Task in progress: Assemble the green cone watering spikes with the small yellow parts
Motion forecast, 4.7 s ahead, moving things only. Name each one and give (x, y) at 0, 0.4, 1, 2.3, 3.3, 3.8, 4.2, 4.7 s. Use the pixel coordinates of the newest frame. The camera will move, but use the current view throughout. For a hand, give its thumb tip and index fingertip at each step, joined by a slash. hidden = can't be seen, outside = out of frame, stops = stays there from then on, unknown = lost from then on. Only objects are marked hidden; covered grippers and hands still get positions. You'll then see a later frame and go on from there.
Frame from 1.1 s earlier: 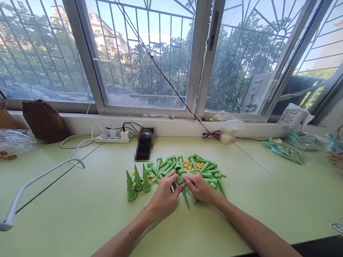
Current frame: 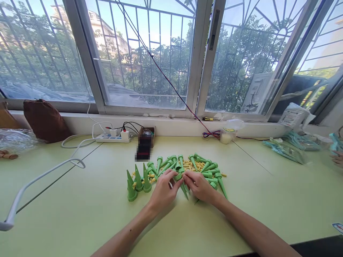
right hand: (184, 176)/(186, 185) (185, 176)/(184, 183) (184, 177)/(184, 183) (184, 180)/(180, 177) (183, 180)/(182, 177) (182, 180)/(183, 178) (182, 181)/(184, 180) (181, 182)/(183, 182)

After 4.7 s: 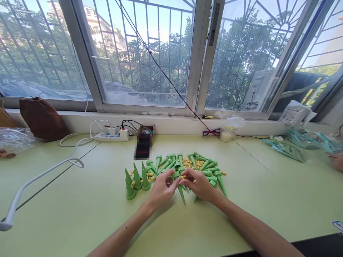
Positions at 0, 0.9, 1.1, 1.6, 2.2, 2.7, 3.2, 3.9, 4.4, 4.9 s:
left hand: (183, 178)/(177, 180) (181, 180)/(179, 180) (182, 180)/(180, 181) (184, 181)/(181, 181) (184, 181)/(180, 182) (184, 182)/(181, 184) (184, 183)/(181, 185) (184, 183)/(182, 186) stops
right hand: (180, 181)/(183, 180) (181, 180)/(185, 182) (181, 180)/(186, 183) (182, 179)/(186, 184) (181, 179)/(186, 185) (182, 178)/(188, 186) (182, 177)/(190, 186) (182, 175)/(190, 186) stops

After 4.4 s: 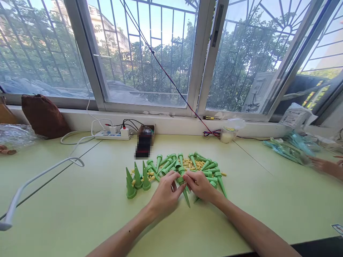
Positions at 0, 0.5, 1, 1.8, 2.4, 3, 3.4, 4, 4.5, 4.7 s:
green cone watering spike: (184, 191) (184, 191) (184, 190) (182, 188) (181, 185) (181, 185) (181, 187) stops
left hand: (185, 183)/(182, 186) (185, 185)/(182, 187) (184, 183)/(182, 185) (183, 180)/(181, 180) (185, 177)/(179, 180) (184, 175)/(178, 182) (184, 176)/(176, 182) (185, 179)/(179, 182) (184, 180)/(178, 185) (184, 181)/(178, 186)
right hand: (184, 175)/(191, 186) (183, 175)/(192, 185) (183, 174)/(191, 185) (183, 176)/(182, 177) (184, 177)/(179, 175) (183, 176)/(181, 179) (183, 176)/(188, 185) stops

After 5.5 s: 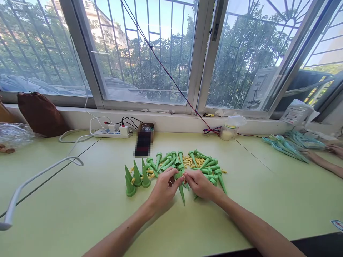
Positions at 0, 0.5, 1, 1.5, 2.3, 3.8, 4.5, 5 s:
right hand: (183, 174)/(188, 184) (183, 174)/(190, 183) (183, 175)/(191, 182) (183, 175)/(191, 183) (183, 174)/(190, 183) (182, 177)/(182, 179) (181, 178)/(179, 178) (180, 180)/(179, 179)

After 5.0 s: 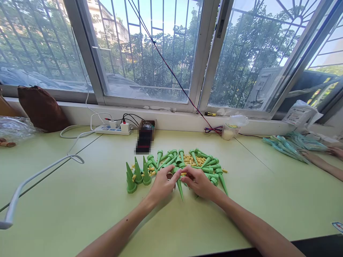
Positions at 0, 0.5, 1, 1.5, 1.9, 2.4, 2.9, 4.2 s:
left hand: (184, 170)/(174, 178) (183, 171)/(175, 178) (184, 172)/(177, 179) (184, 173)/(179, 183) (185, 171)/(179, 180) (186, 175)/(183, 178) (186, 177)/(185, 181) (184, 172)/(178, 177)
right hand: (181, 178)/(180, 177) (181, 177)/(180, 178) (181, 180)/(185, 185) (184, 173)/(188, 187) (184, 171)/(190, 185) (186, 170)/(192, 182) (186, 170)/(192, 182) (184, 172)/(180, 170)

